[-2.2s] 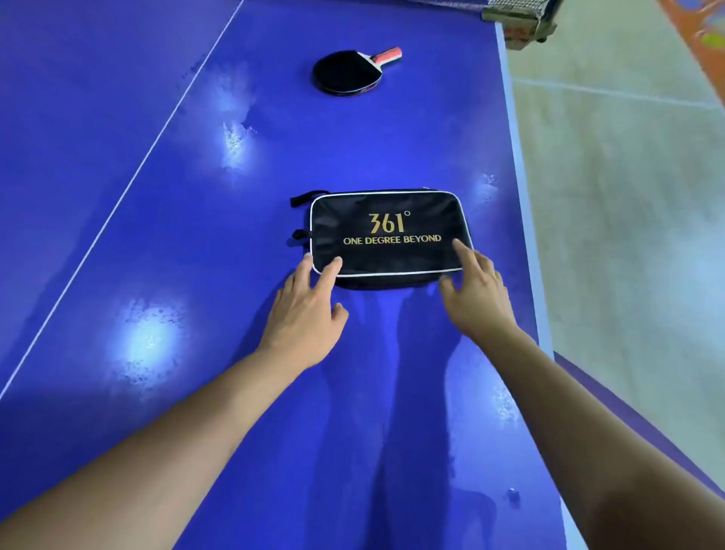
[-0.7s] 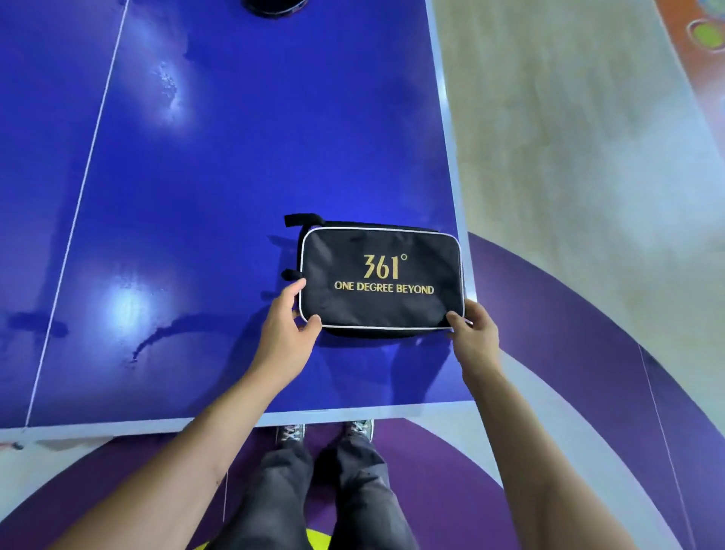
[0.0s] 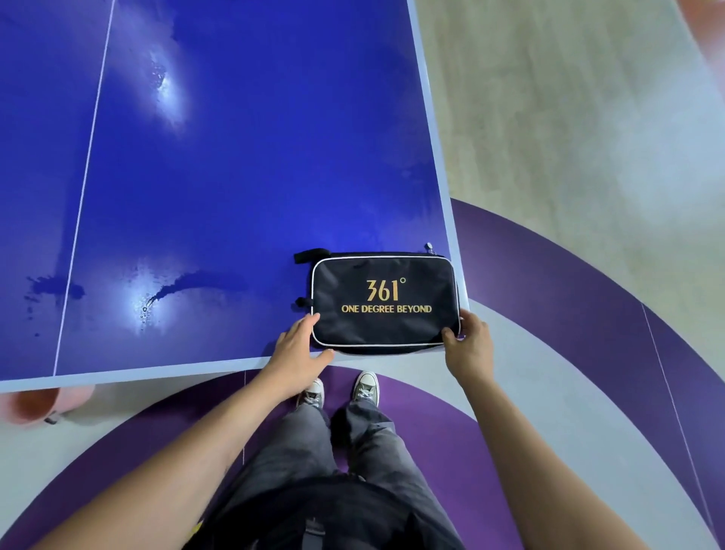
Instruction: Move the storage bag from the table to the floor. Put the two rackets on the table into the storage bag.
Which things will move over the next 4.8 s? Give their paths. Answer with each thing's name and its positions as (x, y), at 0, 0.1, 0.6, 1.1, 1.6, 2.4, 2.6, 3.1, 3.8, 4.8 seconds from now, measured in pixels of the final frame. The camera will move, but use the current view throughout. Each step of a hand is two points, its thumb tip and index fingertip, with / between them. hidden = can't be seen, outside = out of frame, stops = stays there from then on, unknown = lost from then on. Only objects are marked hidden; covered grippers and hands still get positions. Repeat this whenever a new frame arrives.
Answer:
left hand: (330, 349)/(317, 313) (326, 350)/(320, 318) (381, 318)/(386, 300) (539, 258)/(532, 240) (583, 181)/(566, 163) (515, 8)/(498, 6) outside outside outside outside
right hand: (447, 331)/(453, 316) (447, 328)/(461, 309) (443, 318)/(453, 284) (589, 255)/(597, 213) (626, 163)/(618, 130) outside outside outside outside outside

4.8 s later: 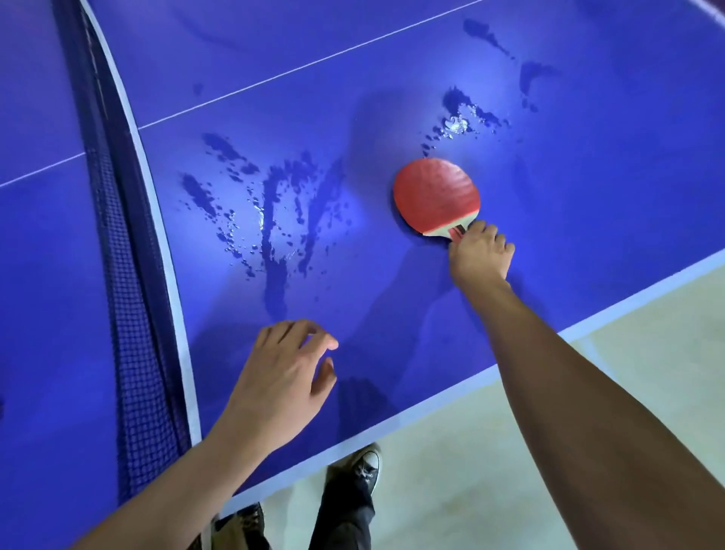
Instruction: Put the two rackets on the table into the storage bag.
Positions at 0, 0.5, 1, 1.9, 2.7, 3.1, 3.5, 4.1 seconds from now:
red-faced table tennis racket: (437, 201) (341, 215) (57, 285) outside outside outside outside outside
left hand: (321, 368)/(328, 352) (189, 392)/(197, 375) outside outside outside outside outside outside
right hand: (465, 240)/(479, 234) (351, 274)/(375, 268) (59, 364)/(96, 347) outside outside outside outside outside

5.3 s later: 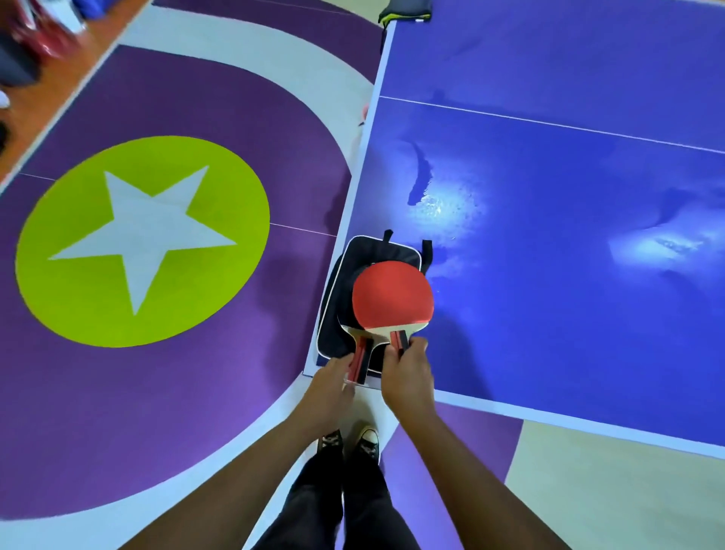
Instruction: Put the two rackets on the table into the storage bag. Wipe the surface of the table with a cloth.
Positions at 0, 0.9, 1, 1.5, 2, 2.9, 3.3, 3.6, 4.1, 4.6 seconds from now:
left hand: (348, 384)/(359, 353) (288, 349)/(293, 328) (272, 334)/(277, 312) (175, 199)/(183, 182) (206, 79)/(217, 80) outside outside outside outside outside
right hand: (393, 345)/(403, 351) (345, 336)/(349, 309) (331, 323)/(335, 293) (237, 201)/(250, 173) (266, 90)/(282, 75) outside outside outside outside outside

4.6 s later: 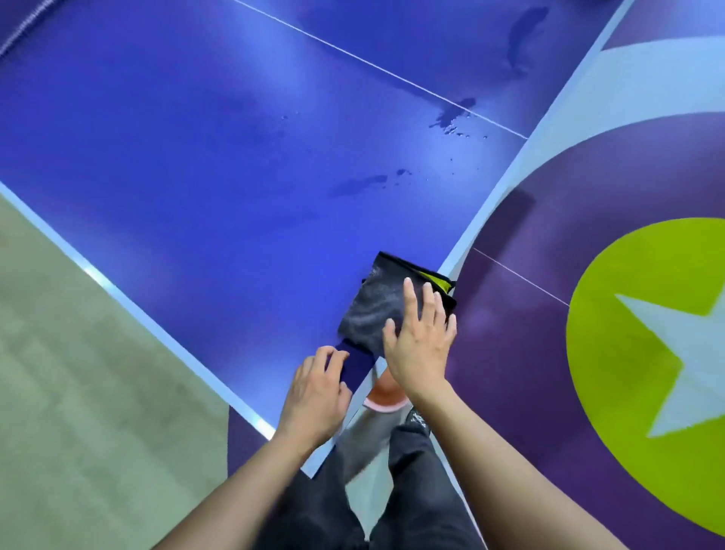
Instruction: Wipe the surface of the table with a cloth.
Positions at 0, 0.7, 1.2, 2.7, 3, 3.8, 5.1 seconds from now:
gray and yellow cloth: (397, 306) (358, 331) (382, 305) (413, 276) (364, 342) (292, 374) (479, 135)
left hand: (341, 382)/(344, 356) (275, 308)/(290, 283) (330, 260)/(347, 239) (357, 234)/(371, 215) (326, 261)/(343, 240) (229, 327)/(247, 306) (361, 151)/(378, 135)
right hand: (390, 322)/(413, 283) (328, 321)/(352, 294) (360, 291)/(394, 273) (394, 263)/(423, 245) (343, 331)/(376, 311) (273, 357)/(299, 337) (460, 120)/(481, 106)

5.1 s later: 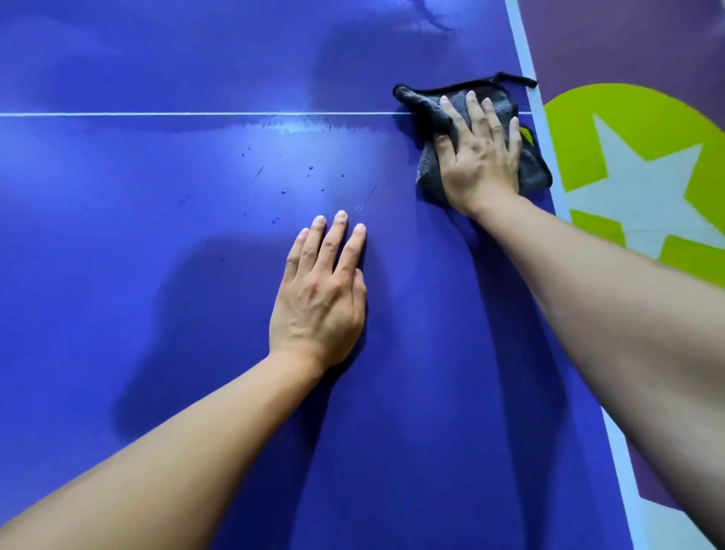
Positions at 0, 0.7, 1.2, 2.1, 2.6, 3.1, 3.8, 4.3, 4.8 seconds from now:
gray and yellow cloth: (473, 142) (440, 405) outside (386, 328) (391, 141) (314, 297) outside outside (251, 313)
left hand: (351, 271)/(351, 226) (329, 443)/(323, 387) outside (171, 431)/(174, 379) (173, 417)/(180, 366) (171, 418)/(179, 370) outside outside (45, 472)/(46, 407)
right hand: (441, 136)/(449, 102) (407, 413)/(406, 357) outside (339, 323)/(353, 271) (350, 131)/(365, 96) (269, 303)/(272, 252) outside outside (208, 312)/(214, 260)

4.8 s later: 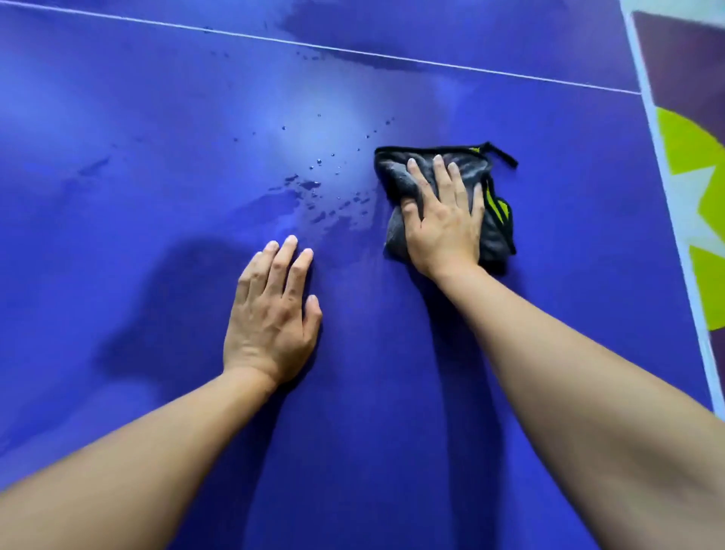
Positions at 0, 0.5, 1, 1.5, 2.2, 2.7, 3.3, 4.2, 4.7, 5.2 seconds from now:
gray and yellow cloth: (444, 208) (438, 94) (364, 225) outside (311, 276) (330, 87) (266, 226) outside (469, 333) (567, 173)
left hand: (309, 297)/(300, 255) (305, 293)/(297, 249) (287, 293)/(290, 260) outside/(177, 515) (200, 346)/(202, 302) (216, 340)/(215, 293) (186, 332)/(197, 299) outside (342, 391)/(336, 360) (447, 266)/(438, 238)
right hand: (412, 202)/(419, 164) (407, 84)/(416, 56) (329, 228)/(329, 187) outside/(275, 522) (271, 279)/(275, 232) (293, 81)/(305, 48) (225, 231)/(232, 187) outside/(341, 522) (435, 318)/(450, 278) (548, 155)/(561, 139)

